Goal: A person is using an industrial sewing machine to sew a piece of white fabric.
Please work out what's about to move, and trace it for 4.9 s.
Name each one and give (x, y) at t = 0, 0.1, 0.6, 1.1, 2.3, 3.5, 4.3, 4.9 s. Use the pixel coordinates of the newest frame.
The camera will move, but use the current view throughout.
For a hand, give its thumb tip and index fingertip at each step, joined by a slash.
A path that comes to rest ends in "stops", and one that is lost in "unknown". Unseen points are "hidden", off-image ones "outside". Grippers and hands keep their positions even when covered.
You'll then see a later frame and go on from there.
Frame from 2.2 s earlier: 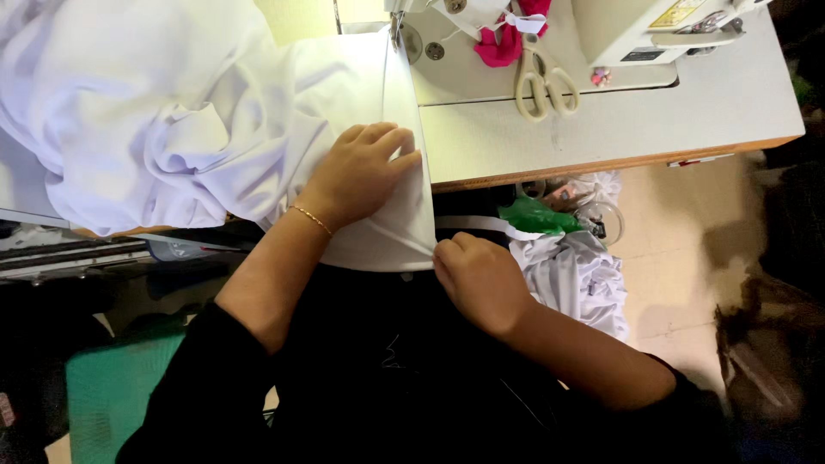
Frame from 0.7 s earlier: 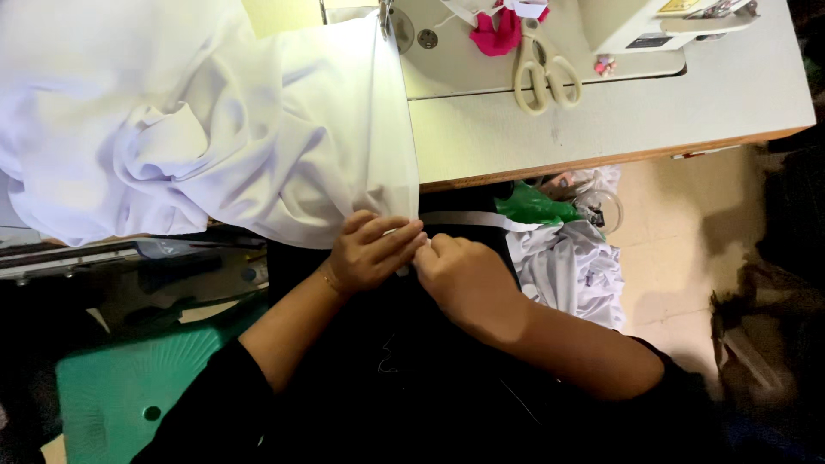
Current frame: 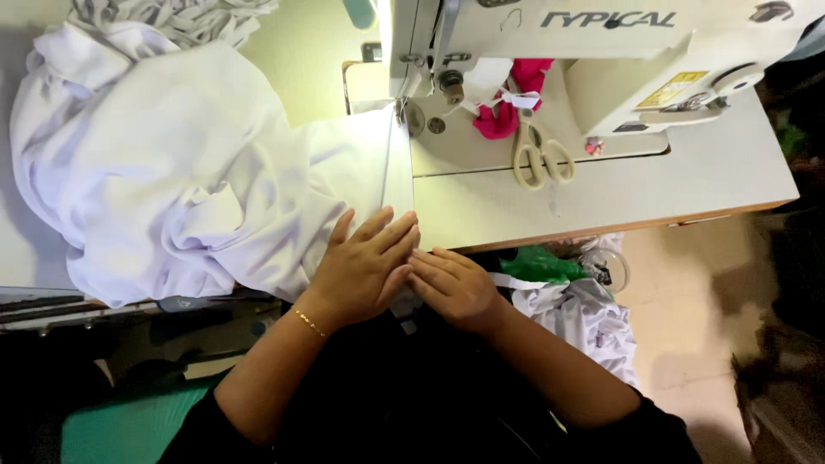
white fabric garment: (206, 174) (207, 174) (208, 173) (208, 173) (203, 171) (258, 163) (243, 159) (254, 148)
left hand: (410, 269)/(420, 230) (406, 269)/(416, 234) (409, 254)/(417, 213) (401, 206)/(413, 167) (371, 74)/(371, 57) (272, 50)/(292, 29) (272, 39)/(266, 50) (265, 18)/(270, 25)
right hand: (413, 291)/(404, 278) (415, 290)/(402, 276) (417, 262)/(406, 246) (422, 216)/(409, 203) (412, 201)/(436, 201) (451, 189)/(458, 196) stops

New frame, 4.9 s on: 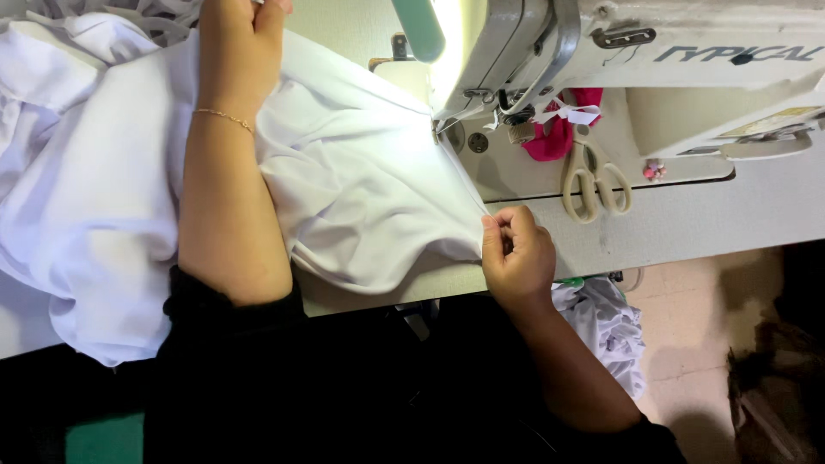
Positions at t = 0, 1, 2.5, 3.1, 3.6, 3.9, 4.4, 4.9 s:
white fabric garment: (268, 174) (264, 167) (267, 253) (267, 254) (259, 240) (265, 262) (247, 280) (245, 270)
right hand: (489, 222)/(495, 233) (436, 342)/(420, 312) (489, 301)/(482, 301) (427, 394)/(400, 332) (416, 427)/(408, 407) outside outside outside

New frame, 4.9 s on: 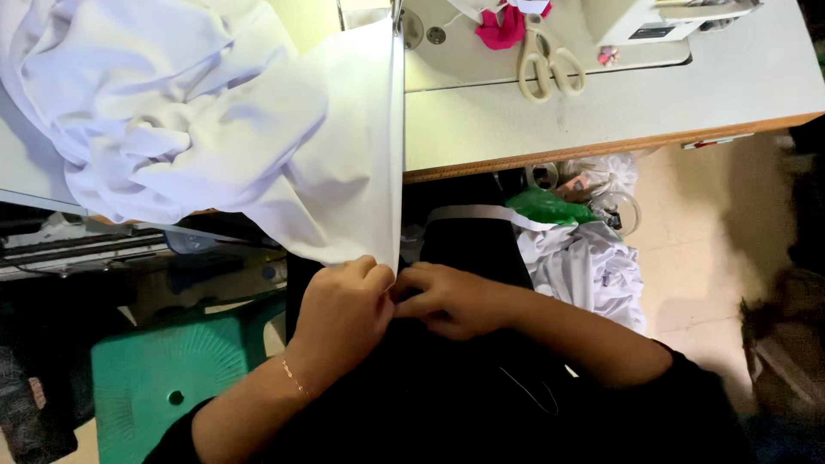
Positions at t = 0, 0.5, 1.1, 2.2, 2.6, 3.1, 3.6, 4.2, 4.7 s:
white fabric garment: (219, 116) (223, 121) (212, 112) (219, 94) (220, 96) (219, 93) (218, 109) (223, 121) (215, 106)
left hand: (383, 290)/(381, 290) (427, 316)/(420, 320) (394, 170)/(394, 173) (327, 148)/(320, 157) (346, 172)/(331, 145) (282, 211)/(305, 184) (390, 141)/(393, 96) (398, 156)/(403, 144) (399, 186)/(414, 139)
right hand: (415, 317)/(392, 318) (425, 287)/(405, 282) (431, 285)/(424, 296) (449, 277)/(440, 281) (460, 257)/(444, 252) (422, 301)/(420, 298) (437, 293)/(436, 295) (430, 318)/(419, 309) (420, 300)/(427, 301)

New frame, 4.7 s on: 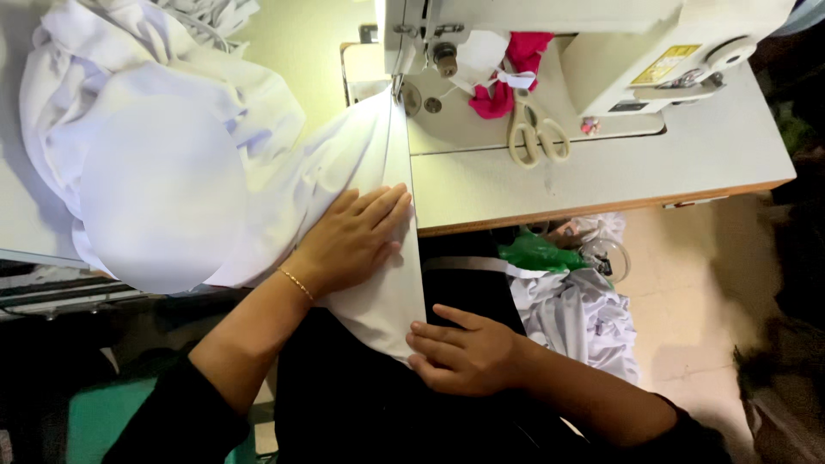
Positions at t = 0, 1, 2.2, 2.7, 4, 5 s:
white fabric garment: (226, 174) (222, 168) (218, 151) (214, 149) stops
left hand: (395, 245)/(411, 201) (393, 235)/(415, 207) (393, 174)/(409, 136) (404, 202)/(415, 172) (396, 154)/(400, 120) (385, 207)/(389, 180)
right hand: (414, 362)/(421, 363) (417, 352)/(419, 350) (432, 268)/(421, 258) (424, 247)/(411, 235) (413, 180)/(405, 164) (412, 204)/(403, 196)

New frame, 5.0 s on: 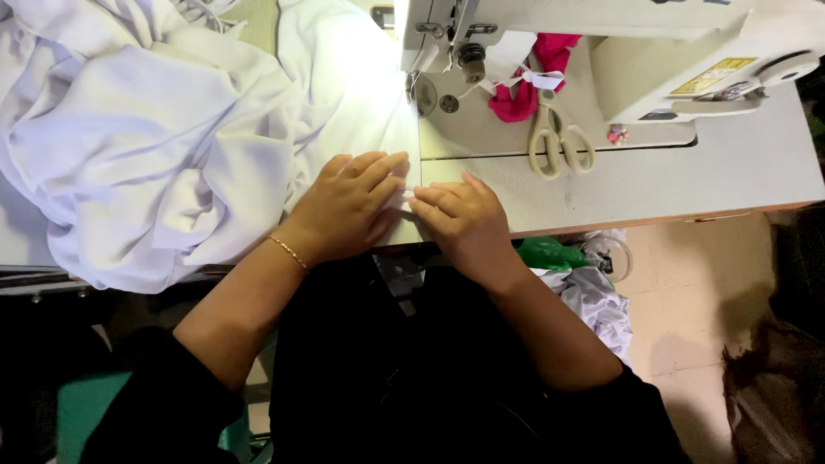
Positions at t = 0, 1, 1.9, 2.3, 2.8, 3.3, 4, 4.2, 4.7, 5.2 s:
white fabric garment: (200, 142) (196, 137) (187, 130) (170, 103) (146, 117) (187, 140) stops
left hand: (391, 214)/(397, 186) (392, 180)/(422, 145) (354, 183)/(350, 116) (250, 136)/(266, 123) (243, 71)/(254, 48) (391, 192)/(389, 189) (402, 170)/(413, 132) (402, 165)/(412, 127) (401, 154)/(411, 117) (406, 146)/(412, 111)
right hand: (421, 212)/(412, 203) (410, 209)/(412, 176) (416, 125)/(429, 122) (437, 82)/(436, 88) (398, 163)/(403, 153) (441, 189)/(429, 171) (421, 181)/(408, 173) (420, 176)/(410, 168) (422, 169)/(410, 159) (427, 166)/(416, 153)

